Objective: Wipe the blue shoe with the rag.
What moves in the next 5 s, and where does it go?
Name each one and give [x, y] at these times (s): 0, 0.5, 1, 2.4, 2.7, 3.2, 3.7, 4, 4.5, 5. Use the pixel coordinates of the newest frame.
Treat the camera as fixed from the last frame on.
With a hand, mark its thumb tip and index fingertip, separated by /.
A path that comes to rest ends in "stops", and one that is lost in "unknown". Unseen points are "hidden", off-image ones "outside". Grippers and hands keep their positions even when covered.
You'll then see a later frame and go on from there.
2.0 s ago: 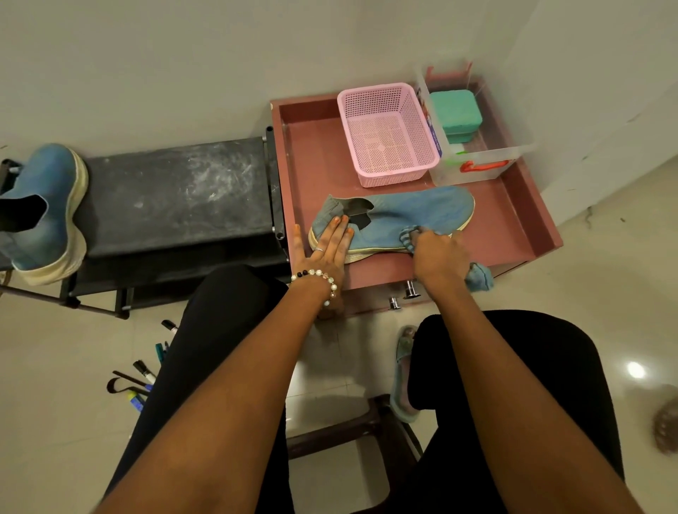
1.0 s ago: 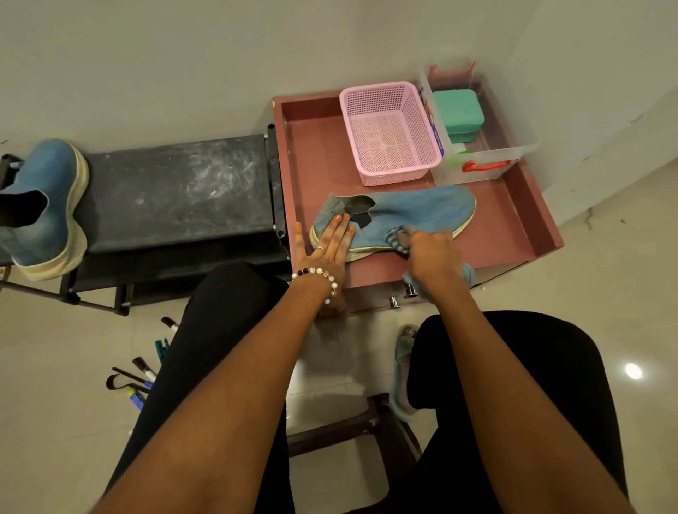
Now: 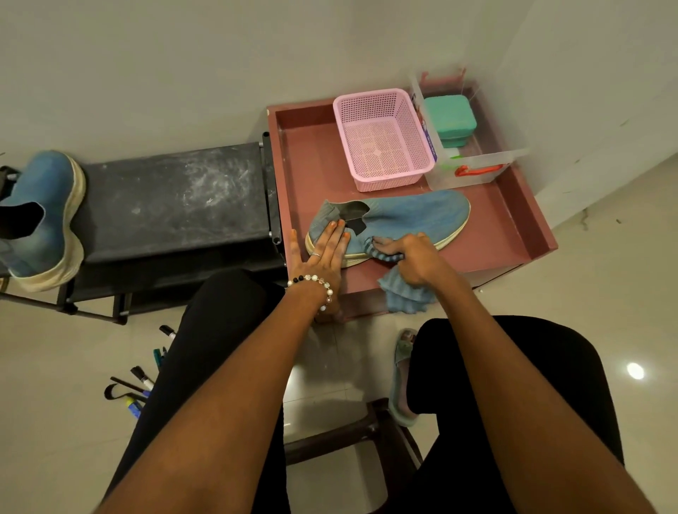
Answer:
blue slip-on shoe: [390, 224] [360, 217] [360, 217] [392, 218] stops
blue striped rag: [396, 274] [390, 240] [389, 261] [369, 243] [418, 257] [427, 249] [420, 259] [366, 241] [361, 241] [382, 238]
left hand: [345, 316]/[338, 227] [337, 278]/[349, 237] [370, 236]/[365, 234] [333, 256]/[344, 226] [337, 253]/[342, 229] [327, 255]/[342, 229] [329, 275]/[341, 232] [334, 281]/[341, 232] stops
right hand: [400, 260]/[378, 242] [407, 207]/[391, 202] [407, 228]/[396, 226] [377, 247]/[375, 246] [359, 243]/[359, 241] [366, 240]/[362, 237] [361, 245]/[359, 240] [368, 252]/[365, 248] [366, 249]/[365, 248] [390, 249]/[388, 245]

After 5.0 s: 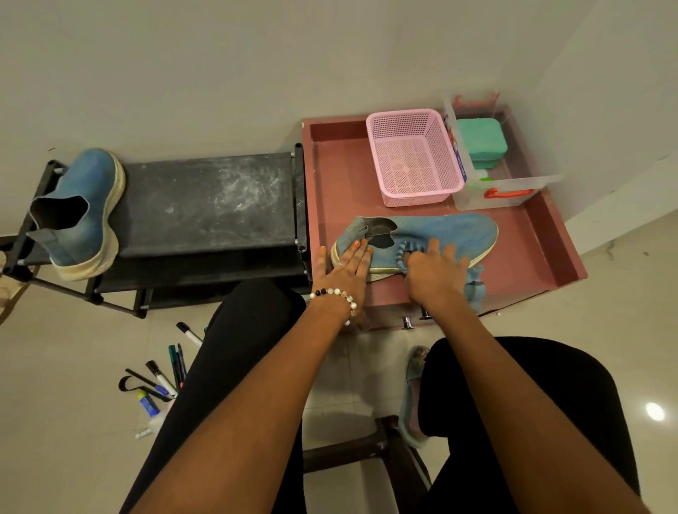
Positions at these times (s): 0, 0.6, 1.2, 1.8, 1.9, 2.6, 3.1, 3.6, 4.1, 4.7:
blue striped rag: [409, 253] [401, 250] [407, 262] [404, 262] [402, 264] [417, 292] [411, 252] [397, 262] [404, 268] [413, 269]
left hand: [358, 296]/[366, 243] [357, 287]/[366, 242] [357, 309]/[364, 243] [352, 293]/[366, 243] [357, 297]/[365, 242] [368, 316]/[366, 243] [375, 282]/[388, 250] [368, 291]/[370, 252] [374, 279]/[372, 245] [375, 282]/[372, 245]
right hand: [416, 265]/[414, 261] [397, 263]/[399, 262] [408, 281]/[409, 272] [406, 278]/[407, 273] [406, 282]/[401, 266] [416, 274]/[403, 270] [416, 267]/[407, 249] [402, 271]/[395, 263] [411, 271]/[406, 267] [423, 274]/[418, 267]

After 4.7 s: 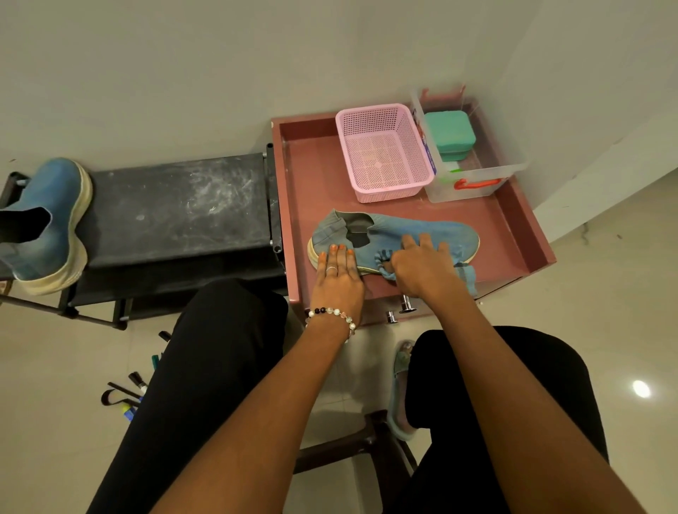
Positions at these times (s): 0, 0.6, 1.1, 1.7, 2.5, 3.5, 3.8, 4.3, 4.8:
blue striped rag: [387, 263] [370, 259] [374, 263] [377, 262] [369, 253] [375, 258] [369, 258] [375, 250] [385, 263]
left hand: [349, 278]/[344, 241] [349, 279]/[346, 241] [346, 277]/[346, 241] [349, 275]/[346, 241] [351, 273]/[347, 241] [351, 281]/[344, 269] [351, 274]/[345, 244] stops
right hand: [396, 267]/[392, 261] [376, 266]/[377, 261] [384, 263]/[379, 262] [388, 265]/[386, 261] [377, 264]/[373, 257] [387, 261]/[383, 257] [380, 264]/[376, 259] [382, 261]/[376, 257] [395, 266]/[392, 262]

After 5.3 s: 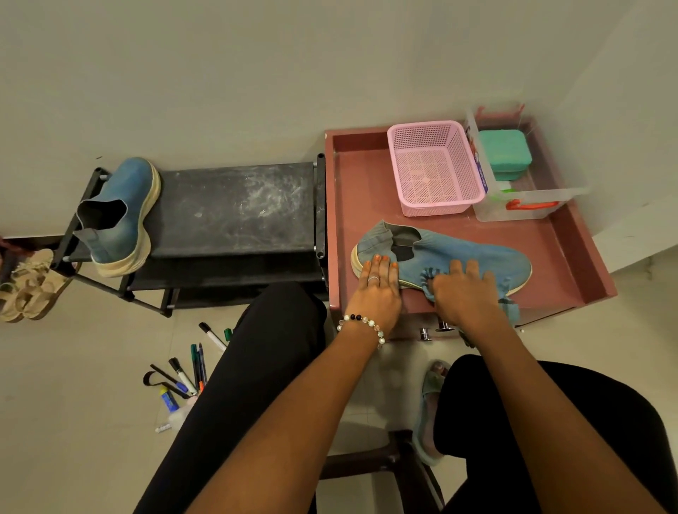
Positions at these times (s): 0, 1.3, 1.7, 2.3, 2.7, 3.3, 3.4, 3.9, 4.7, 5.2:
blue striped rag: [429, 281] [415, 263] [414, 277] [412, 273] [414, 277] [415, 277] [410, 269] [413, 272] [413, 273] [420, 268]
right hand: [438, 286]/[437, 283] [417, 280]/[416, 266] [424, 285]/[407, 276] [420, 281]/[407, 275] [427, 286]/[418, 280] [425, 284]/[420, 277] [420, 277]/[415, 270] [420, 280]/[417, 274] [422, 288]/[408, 272] [428, 285]/[412, 267]

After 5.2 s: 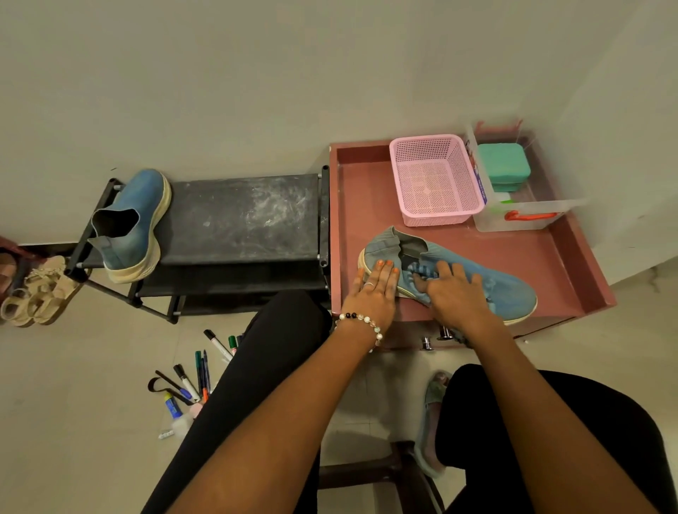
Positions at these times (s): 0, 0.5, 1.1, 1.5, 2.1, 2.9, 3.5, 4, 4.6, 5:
blue slip-on shoe: [446, 264] [415, 265] [422, 260] [423, 271] [424, 270] [424, 265] [423, 254] [423, 272] [428, 267] [427, 266]
blue striped rag: [420, 277] [442, 295] [407, 279] [419, 298] [422, 301] [409, 283] [398, 264] [446, 312] [402, 276] [389, 272]
left hand: [384, 291]/[393, 260] [380, 277]/[387, 250] [383, 288]/[389, 260] [385, 289]/[388, 261] [379, 294]/[387, 262] [382, 295]/[387, 263] [383, 293]/[385, 263] [380, 295]/[387, 264] [347, 272]/[375, 234] [348, 283]/[368, 244]
right hand: [427, 294]/[412, 276] [443, 289]/[425, 265] [409, 291]/[404, 272] [419, 312]/[420, 301] [427, 316]/[419, 298] [410, 302]/[407, 286] [399, 276]/[395, 265] [462, 330]/[448, 325] [405, 268]/[398, 247] [390, 288]/[390, 276]

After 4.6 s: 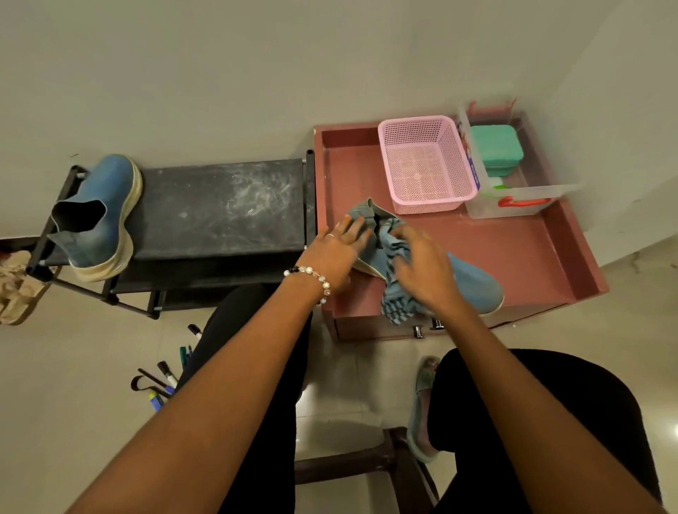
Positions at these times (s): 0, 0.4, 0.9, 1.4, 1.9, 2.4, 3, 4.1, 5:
blue slip-on shoe: [422, 258] [421, 257] [422, 258] [409, 253] [419, 254] [419, 256] [418, 258] [417, 263] [415, 263]
blue striped rag: [395, 268] [381, 263] [380, 265] [420, 309] [390, 266] [398, 272] [402, 269] [419, 297] [424, 299]
left hand: [337, 264]/[366, 224] [339, 275]/[358, 234] [338, 278]/[359, 233] [337, 276]/[357, 232] [360, 279]/[376, 247] [364, 280]/[372, 247] [361, 289]/[371, 249] [354, 295]/[372, 250] [358, 294]/[371, 250]
right hand: [398, 259]/[390, 237] [383, 281]/[382, 268] [389, 275]/[383, 267] [404, 283]/[392, 282] [396, 283]/[389, 261] [405, 290]/[403, 278] [406, 288]/[405, 278] [433, 317]/[429, 293] [439, 306]/[434, 299]

